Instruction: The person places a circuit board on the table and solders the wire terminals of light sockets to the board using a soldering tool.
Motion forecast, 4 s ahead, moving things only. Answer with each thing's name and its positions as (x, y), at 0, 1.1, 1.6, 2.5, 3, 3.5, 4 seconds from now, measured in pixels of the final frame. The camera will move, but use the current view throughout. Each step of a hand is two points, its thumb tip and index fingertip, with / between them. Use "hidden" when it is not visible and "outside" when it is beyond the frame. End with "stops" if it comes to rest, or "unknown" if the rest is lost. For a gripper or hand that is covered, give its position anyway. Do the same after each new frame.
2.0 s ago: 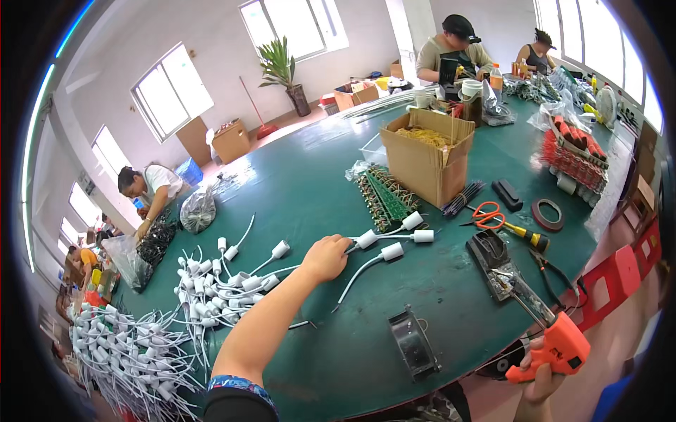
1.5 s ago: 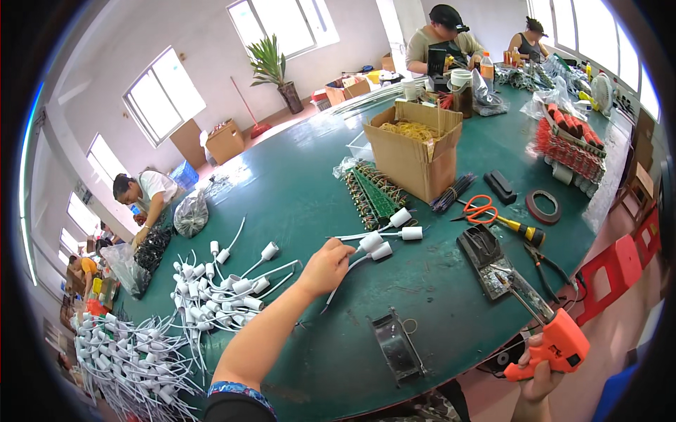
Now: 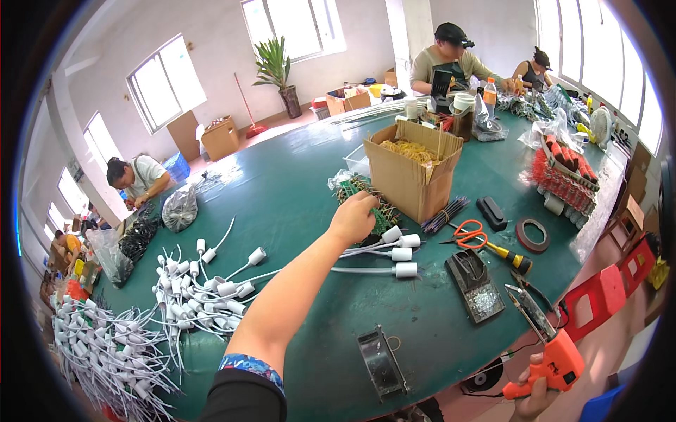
orange soldering gun: (558, 357) (561, 379) (542, 414) (478, 399) (486, 401) (498, 403) (486, 403)
green circuit board strip: (374, 212) (297, 380) (320, 392) (314, 388) stops
bunch of white wired light sockets: (201, 294) (201, 294) (201, 294) (211, 290) (225, 277) stops
left hand: (366, 215)/(374, 205) (325, 405)/(309, 400) outside/(344, 394) (194, 300)/(177, 300) (223, 278)/(215, 272) (168, 294)/(167, 287) (199, 310)/(197, 301)
right hand: (544, 377)/(549, 354) (543, 402)/(551, 374) outside/(540, 402) outside/(466, 389) outside/(478, 389) (450, 411)/(456, 376) outside/(478, 391)

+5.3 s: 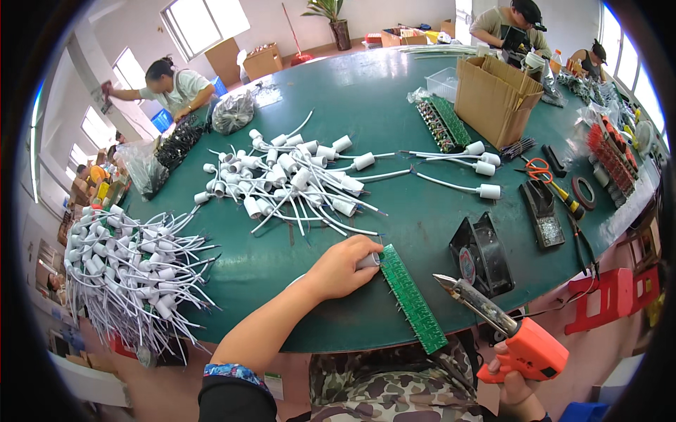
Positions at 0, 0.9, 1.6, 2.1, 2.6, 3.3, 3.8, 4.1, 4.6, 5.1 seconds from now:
orange soldering gun: (528, 344) (461, 311) (445, 298) (439, 297) (436, 297) (441, 300) (443, 298) (455, 298) (458, 307) (447, 309)
white light socket with wire: (368, 261) (358, 256) (356, 264) (357, 265) (357, 265) (357, 265) (357, 265) (356, 267) (351, 273) (357, 265)
left hand: (374, 267)/(379, 246) (366, 261)/(365, 257) (365, 266)/(365, 261) (364, 267)/(366, 261) (363, 268)/(366, 261) (362, 268)/(365, 261) (362, 268)/(365, 262) (365, 270)/(366, 261) (361, 276)/(364, 268) (366, 266)/(364, 263)
right hand: (509, 378)/(503, 346) (450, 340)/(452, 317) (438, 326)/(441, 304) (429, 328)/(442, 290) (426, 325)/(439, 288) (428, 330)/(444, 292) (430, 332)/(446, 291) (435, 334)/(448, 299) (449, 336)/(446, 308) (437, 345)/(442, 312)

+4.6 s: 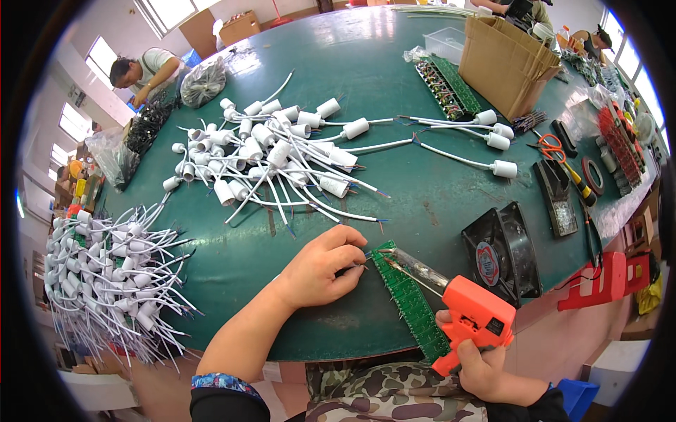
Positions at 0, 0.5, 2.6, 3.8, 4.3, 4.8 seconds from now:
orange soldering gun: (473, 308) (461, 311) (453, 307) (487, 316) (494, 316) (494, 320)
white light socket with wire: (346, 266) (353, 256) (354, 255) (348, 251) (354, 247) (354, 247)
white light socket with wire: (224, 192) (224, 192) (224, 192) (224, 192) (220, 183) (196, 184)
left hand: (358, 269)/(362, 261) (363, 257)/(361, 255) (366, 255)/(366, 254) (330, 263)/(337, 241) (222, 195)/(228, 177) (206, 191)/(191, 175)
right hand: (464, 343)/(458, 308) (450, 353)/(455, 313) (438, 346)/(459, 302) (478, 348)/(473, 326) (487, 349)/(490, 315) (482, 355)/(486, 323)

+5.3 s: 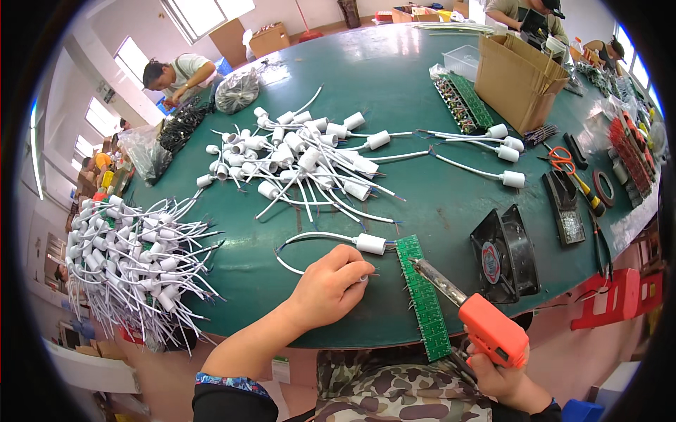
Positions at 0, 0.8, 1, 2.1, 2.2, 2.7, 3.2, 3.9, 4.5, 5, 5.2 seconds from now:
orange soldering gun: (488, 324) (476, 314) (471, 309) (463, 309) (470, 313) (475, 312) (469, 310) (465, 310) (486, 314) (495, 320) (507, 322)
white light socket with wire: (359, 276) (378, 256) (378, 254) (379, 254) (379, 255) (378, 254) (379, 256) (380, 256) (381, 257) (377, 261) (369, 246)
left hand: (363, 283)/(371, 269) (384, 264)/(391, 258) stops
right hand: (472, 358)/(474, 330) (456, 347)/(474, 309) (454, 342)/(475, 301) (448, 346)/(470, 305) (449, 347)/(473, 305) (455, 348)/(477, 306) (453, 343)/(472, 303) (449, 344)/(469, 304) (459, 355)/(473, 325) (482, 353)/(485, 325) (490, 354)/(489, 329)

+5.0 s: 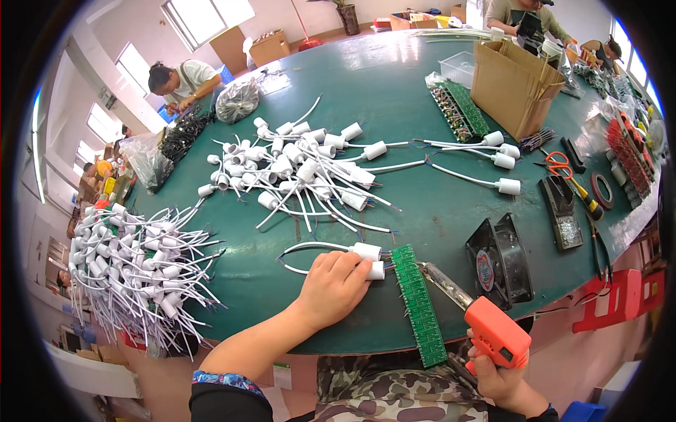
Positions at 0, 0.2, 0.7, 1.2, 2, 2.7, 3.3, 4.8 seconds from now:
orange soldering gun: (491, 326) (503, 328) (527, 332) (526, 333) (506, 348) (482, 345) (468, 334) (470, 334)
white light socket with wire: (367, 252) (367, 253) (411, 260) stops
white light socket with wire: (374, 270) (365, 254) stops
white light socket with wire: (354, 199) (354, 199) (354, 199) (361, 185) (373, 290) (377, 281) stops
left hand: (362, 282)/(370, 262) (362, 285)/(375, 268) (373, 244)/(385, 233) (348, 193)/(362, 179) (385, 297)/(390, 285) (387, 287)/(391, 281) stops
right hand: (477, 359)/(481, 331) (486, 360)/(485, 335) (510, 366)/(515, 331) (508, 369)/(510, 335) (486, 380)/(488, 344) (458, 375)/(479, 341) (450, 365)/(469, 331) (452, 366)/(471, 331)

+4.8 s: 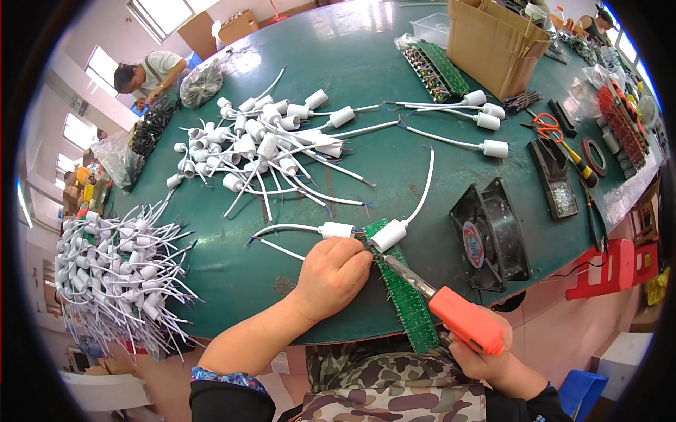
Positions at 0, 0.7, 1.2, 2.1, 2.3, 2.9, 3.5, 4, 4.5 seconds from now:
orange soldering gun: (461, 314) (464, 318) (476, 321) (468, 318) (462, 316) (459, 315) (459, 316) (476, 323) (481, 330)
right hand: (443, 349)/(461, 311) (444, 351)/(462, 314) (452, 360)/(472, 319) (446, 355)/(465, 318) (444, 352)/(461, 318) (442, 349)/(460, 313) (442, 351)/(461, 314) (451, 363)/(473, 321) (451, 366)/(474, 327)

